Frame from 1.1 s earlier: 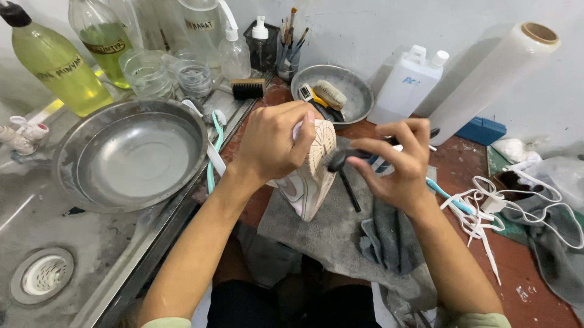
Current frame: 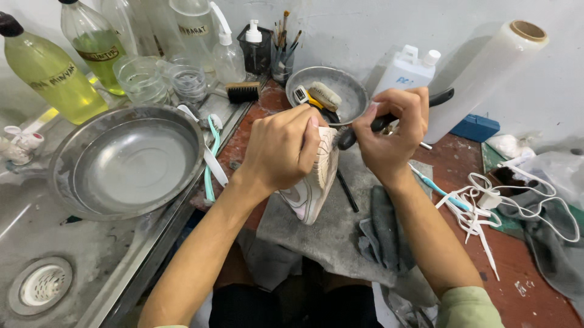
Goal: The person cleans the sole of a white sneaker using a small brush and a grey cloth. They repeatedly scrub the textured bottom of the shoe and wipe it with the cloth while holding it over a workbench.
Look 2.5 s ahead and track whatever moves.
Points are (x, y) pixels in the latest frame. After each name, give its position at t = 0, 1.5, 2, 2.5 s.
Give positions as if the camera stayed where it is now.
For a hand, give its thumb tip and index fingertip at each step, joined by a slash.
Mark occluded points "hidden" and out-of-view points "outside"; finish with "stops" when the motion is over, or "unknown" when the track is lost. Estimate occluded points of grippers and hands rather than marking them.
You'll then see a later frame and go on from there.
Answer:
black long-handled brush: (392, 118) (368, 136) (367, 142) (369, 135)
left hand: (317, 122)/(319, 135) (313, 116)/(317, 127) (304, 114)/(312, 126) (302, 116)/(311, 127)
right hand: (364, 110)/(372, 105) (349, 122)/(346, 117) (344, 130)/(345, 126) (345, 130)/(344, 128)

